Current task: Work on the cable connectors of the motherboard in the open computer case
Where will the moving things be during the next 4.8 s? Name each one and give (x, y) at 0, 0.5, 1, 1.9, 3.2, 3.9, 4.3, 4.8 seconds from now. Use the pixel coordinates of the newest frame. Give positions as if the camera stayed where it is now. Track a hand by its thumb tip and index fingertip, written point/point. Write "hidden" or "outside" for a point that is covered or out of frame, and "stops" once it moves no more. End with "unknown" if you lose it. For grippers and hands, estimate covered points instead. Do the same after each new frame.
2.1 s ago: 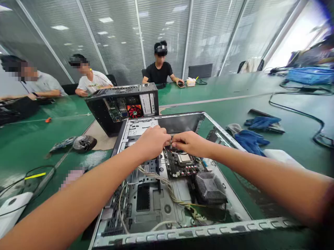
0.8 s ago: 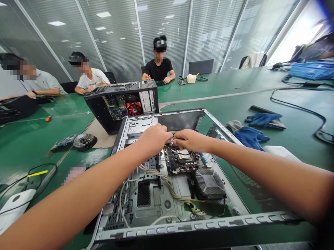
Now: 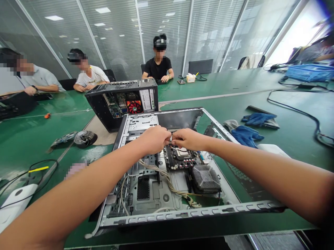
small cable connector with thin wires: (171, 138) (171, 139) (170, 141) (171, 132) stops
left hand: (166, 140)/(166, 143) (165, 141)/(165, 143) (166, 141)/(165, 142) (167, 131)/(167, 134) (171, 134)/(167, 137) (169, 132)/(167, 134) stops
right hand: (173, 143)/(176, 147) (175, 144)/(175, 149) (172, 144)/(174, 151) (172, 131)/(173, 137) stops

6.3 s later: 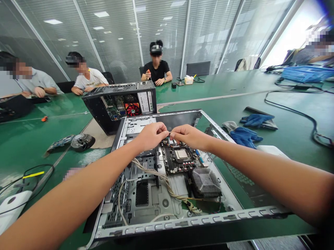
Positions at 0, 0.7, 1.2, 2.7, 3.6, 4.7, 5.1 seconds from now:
small cable connector with thin wires: (170, 134) (169, 133) (170, 133) (168, 141) (155, 144) (159, 149) (163, 148)
left hand: (168, 134)/(166, 136) (167, 133)/(166, 132) (169, 134)/(168, 134) (166, 143)/(164, 142) (152, 147)/(150, 147) (156, 152)/(152, 152) (159, 151)/(157, 151)
right hand: (171, 135)/(171, 142) (170, 134)/(172, 139) (170, 132)/(173, 138) (170, 140)/(174, 145) (158, 144)/(161, 152) (164, 150)/(166, 157) (167, 148)/(169, 157)

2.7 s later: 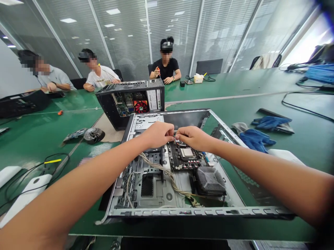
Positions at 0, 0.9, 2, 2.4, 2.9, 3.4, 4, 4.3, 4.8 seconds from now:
small cable connector with thin wires: (175, 138) (163, 139) (166, 144) (170, 143) (166, 146) (168, 143) (174, 138) (175, 136) (176, 138)
left hand: (173, 140)/(171, 139) (160, 142)/(158, 142) (163, 147)/(160, 146) (166, 146)/(164, 146) (161, 149)/(159, 148) (163, 145)/(161, 149) (171, 138)/(166, 143) (173, 137)/(169, 139) (174, 140)/(170, 142)
right hand: (177, 137)/(181, 142) (166, 140)/(168, 147) (171, 145)/(172, 153) (174, 144)/(176, 152) (171, 148)/(174, 156) (172, 146)/(174, 154) (177, 139)/(178, 146) (177, 137)/(180, 144) (178, 138)/(181, 145)

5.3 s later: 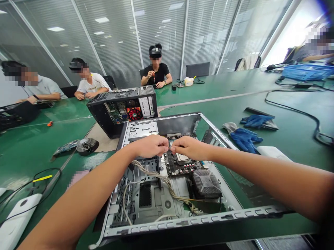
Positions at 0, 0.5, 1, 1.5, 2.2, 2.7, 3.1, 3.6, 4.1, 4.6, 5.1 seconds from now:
small cable connector with thin wires: (170, 148) (170, 151) (169, 148) (169, 149) (169, 146) (170, 148) (169, 148) (169, 148) (169, 149) (171, 144) (171, 140)
left hand: (167, 150)/(164, 154) (167, 153)/(164, 157) (166, 152)/(162, 155) (166, 152)/(163, 155) (167, 147)/(164, 151) (167, 149)/(163, 153) (167, 150)/(163, 153) (167, 150)/(162, 153) (166, 152)/(162, 155) (167, 148)/(165, 146) (169, 140)/(166, 144)
right hand: (172, 150)/(176, 157) (173, 152)/(176, 158) (171, 150)/(176, 156) (172, 151)/(180, 156) (173, 147)/(180, 153) (173, 149)/(180, 155) (173, 149)/(179, 155) (173, 150)/(180, 155) (172, 151)/(179, 156) (172, 144)/(178, 151) (171, 140)/(177, 148)

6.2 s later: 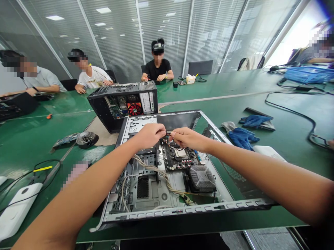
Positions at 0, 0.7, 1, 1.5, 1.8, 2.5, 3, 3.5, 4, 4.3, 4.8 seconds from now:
right hand: (171, 134)/(170, 142) (171, 136)/(173, 142) (171, 136)/(174, 143) (171, 136)/(173, 140) (172, 135)/(172, 140) (172, 132)/(172, 139) (172, 136)/(174, 142) (170, 138)/(176, 145) (171, 138)/(173, 146) (170, 136)/(171, 146) (172, 141)/(175, 148)

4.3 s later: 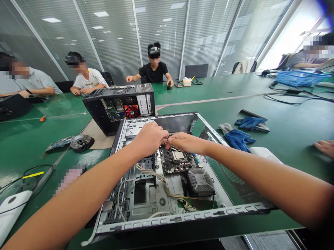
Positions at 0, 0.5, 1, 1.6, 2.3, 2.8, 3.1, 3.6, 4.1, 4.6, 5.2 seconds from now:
right hand: (167, 139)/(168, 150) (169, 144)/(173, 151) (169, 143)/(173, 150) (166, 144)/(171, 152) (168, 138)/(175, 147) stops

